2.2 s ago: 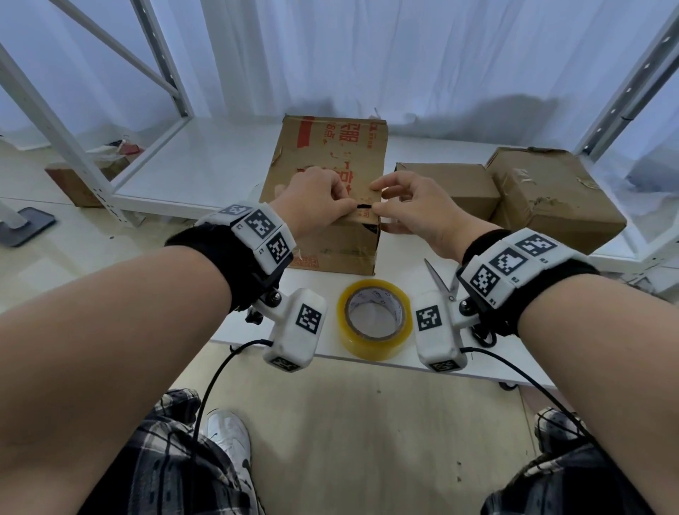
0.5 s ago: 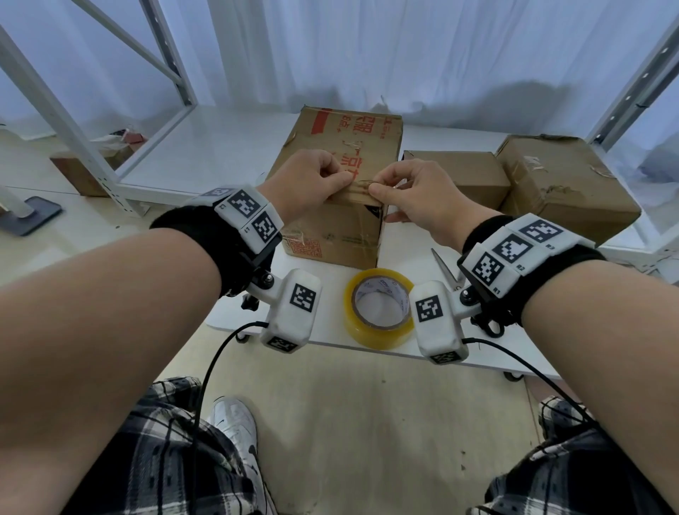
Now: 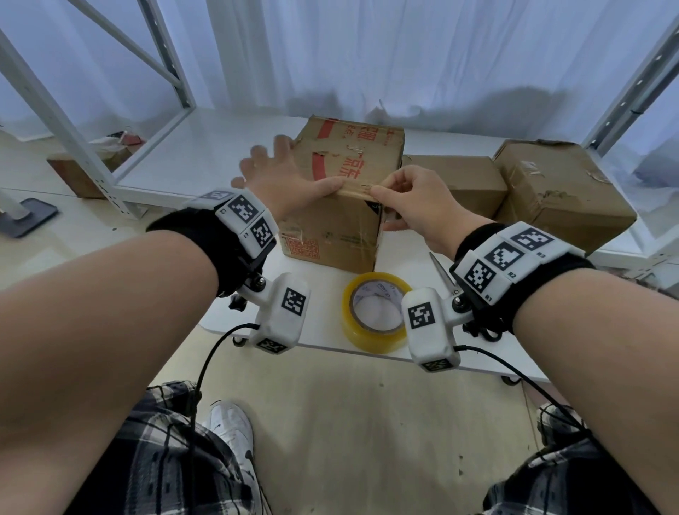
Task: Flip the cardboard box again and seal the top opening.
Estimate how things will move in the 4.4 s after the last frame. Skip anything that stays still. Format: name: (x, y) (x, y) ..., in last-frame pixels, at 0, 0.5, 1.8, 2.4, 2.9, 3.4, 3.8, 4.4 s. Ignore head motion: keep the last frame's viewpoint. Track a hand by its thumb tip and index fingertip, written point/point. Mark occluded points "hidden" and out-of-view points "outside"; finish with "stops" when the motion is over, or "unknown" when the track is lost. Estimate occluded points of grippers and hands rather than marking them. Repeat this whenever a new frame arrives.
yellowish roll of packing tape: (378, 311) (378, 311) (378, 311) (383, 314) (431, 243) (432, 245) (443, 230) (437, 170)
left hand: (343, 179)/(291, 153) (347, 174)/(287, 155) (348, 158)/(299, 148) (369, 355)/(366, 325) (441, 249)/(439, 251) (455, 243)/(443, 250) (465, 225)/(449, 228) (452, 164)/(445, 166)
right hand: (370, 188)/(380, 187) (382, 180)/(390, 184) (405, 176)/(402, 194) (417, 309)/(418, 294) (478, 174)/(458, 207) (459, 186)/(449, 195) (468, 170)/(460, 191) (476, 153)/(471, 143)

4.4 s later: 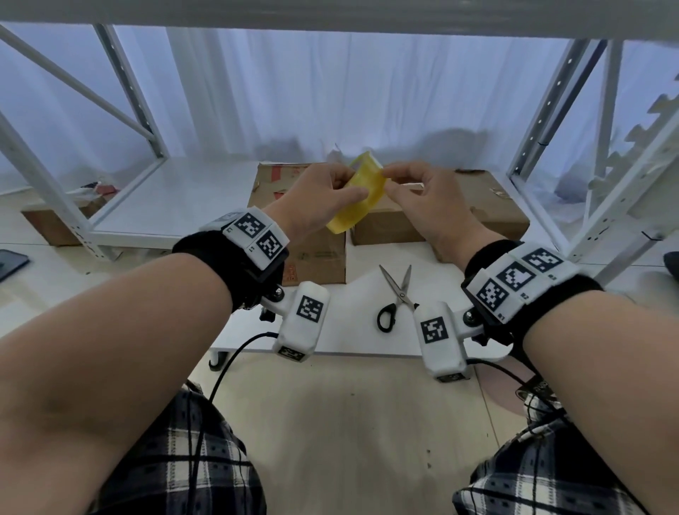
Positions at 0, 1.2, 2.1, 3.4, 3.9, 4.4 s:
yellowish roll of packing tape: (356, 193) (378, 216) (392, 182) (384, 173) (387, 206) (369, 196)
left hand: (367, 188)/(365, 191) (373, 175)/(371, 177) (373, 162)/(373, 132) (356, 151)/(356, 140) (376, 212)/(374, 197) (384, 182)/(361, 193)
right hand: (382, 180)/(378, 173) (394, 175)/(393, 142) (411, 135)/(399, 155) (400, 146)/(403, 157) (400, 189)/(403, 193) (381, 162)/(371, 172)

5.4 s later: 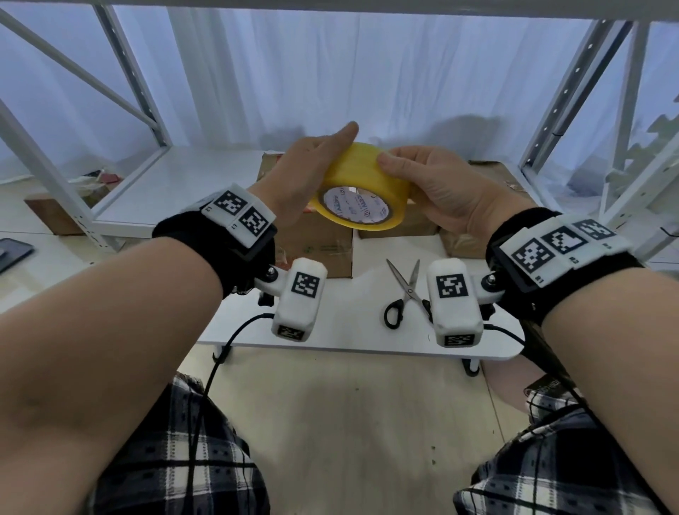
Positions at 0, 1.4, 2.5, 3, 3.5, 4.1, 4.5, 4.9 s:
yellowish roll of packing tape: (361, 188) (370, 197) (382, 190) (382, 181) (383, 175) (363, 166) (380, 203) (410, 180)
left hand: (356, 126)/(364, 158) (347, 202)/(360, 168) (377, 207)/(378, 156) (363, 189)/(362, 143) (371, 159)/(380, 132) (358, 138)/(364, 155) (401, 158)/(398, 180) (392, 155)/(398, 173)
right hand: (376, 162)/(365, 171) (373, 193)/(375, 198) (377, 174)/(386, 181) (376, 157)/(385, 173) (394, 146)/(386, 158) (385, 136)/(398, 140) (399, 124)/(396, 173) (463, 110)/(443, 156)

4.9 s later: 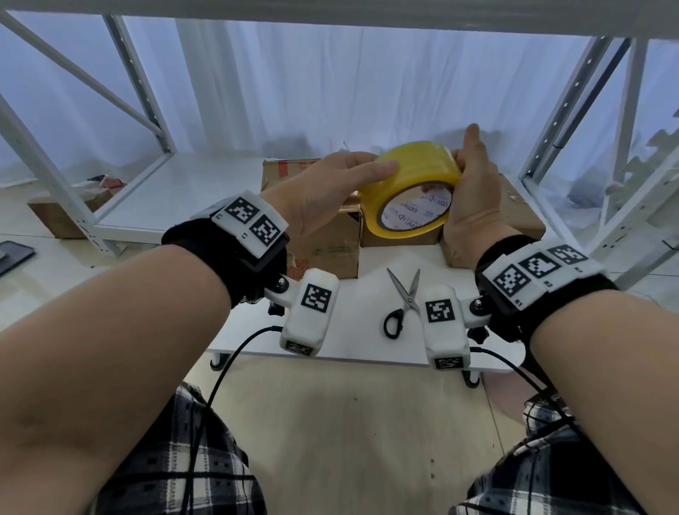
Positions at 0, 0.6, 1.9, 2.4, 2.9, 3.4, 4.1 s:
yellowish roll of packing tape: (411, 191) (383, 205) (360, 217) (360, 208) (359, 212) (364, 220) (372, 202)
left hand: (394, 166)/(400, 184) (382, 184)/(376, 186) (369, 193)/(359, 196) (355, 186)/(353, 186) (366, 186)/(365, 196) (369, 203)/(373, 210) (360, 181)/(366, 162)
right hand: (464, 123)/(444, 168) (407, 140)/(401, 177) (366, 208)/(369, 177) (378, 215)/(381, 179) (379, 228)/(381, 190) (380, 227)/(375, 186) (391, 210)/(396, 182)

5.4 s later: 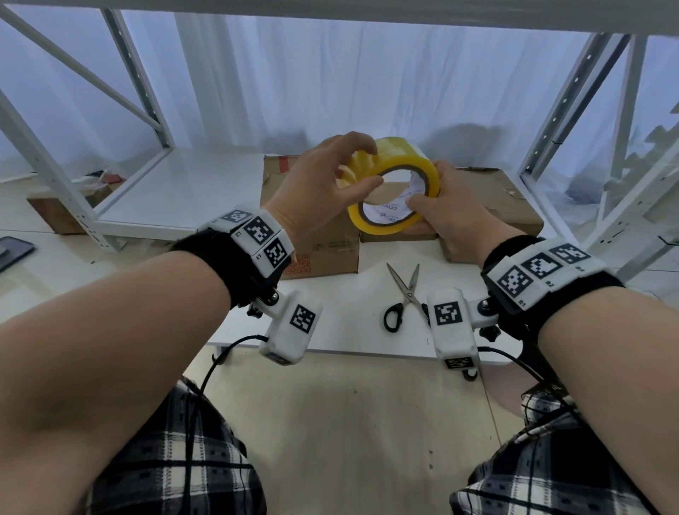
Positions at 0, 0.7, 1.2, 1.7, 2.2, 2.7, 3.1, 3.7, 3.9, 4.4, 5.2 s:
yellowish roll of packing tape: (390, 186) (388, 193) (391, 199) (387, 195) (388, 198) (388, 192) (381, 214) (386, 200) (388, 208) (396, 177) (391, 192)
left hand: (380, 180)/(373, 156) (384, 181)/(376, 163) (387, 190)/(388, 166) (384, 184)/(377, 164) (384, 193)/(385, 168) (383, 181)/(377, 162) (393, 212)/(401, 185) (384, 202)/(386, 170) (384, 216)/(399, 169) (388, 174)/(379, 138) (387, 154)/(385, 163)
right hand: (407, 199)/(412, 176) (396, 207)/(399, 182) (402, 209)/(405, 191) (396, 203)/(400, 186) (398, 205)/(402, 187) (399, 201)/(404, 182) (402, 203)/(395, 176) (405, 182)/(400, 168) (406, 180)/(401, 159) (403, 172)/(406, 187) (394, 197)/(395, 199)

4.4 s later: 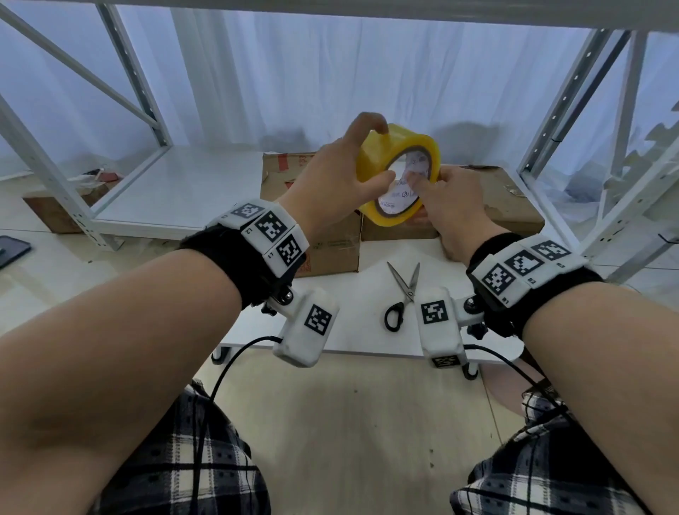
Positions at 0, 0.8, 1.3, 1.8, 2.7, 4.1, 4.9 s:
yellowish roll of packing tape: (398, 175) (393, 191) (396, 201) (363, 205) (363, 208) (369, 201) (363, 203)
left hand: (390, 172)/(381, 135) (389, 152)/(386, 161) (375, 184)/(384, 147) (342, 186)/(350, 170) (344, 190)/(349, 175) (387, 199)/(392, 193) (386, 194)/(383, 197)
right hand: (405, 170)/(408, 185) (396, 196)/(396, 197) (397, 175)/(397, 180) (371, 189)/(363, 192) (371, 197)/(361, 198) (366, 222)/(385, 162) (366, 220)/(385, 174)

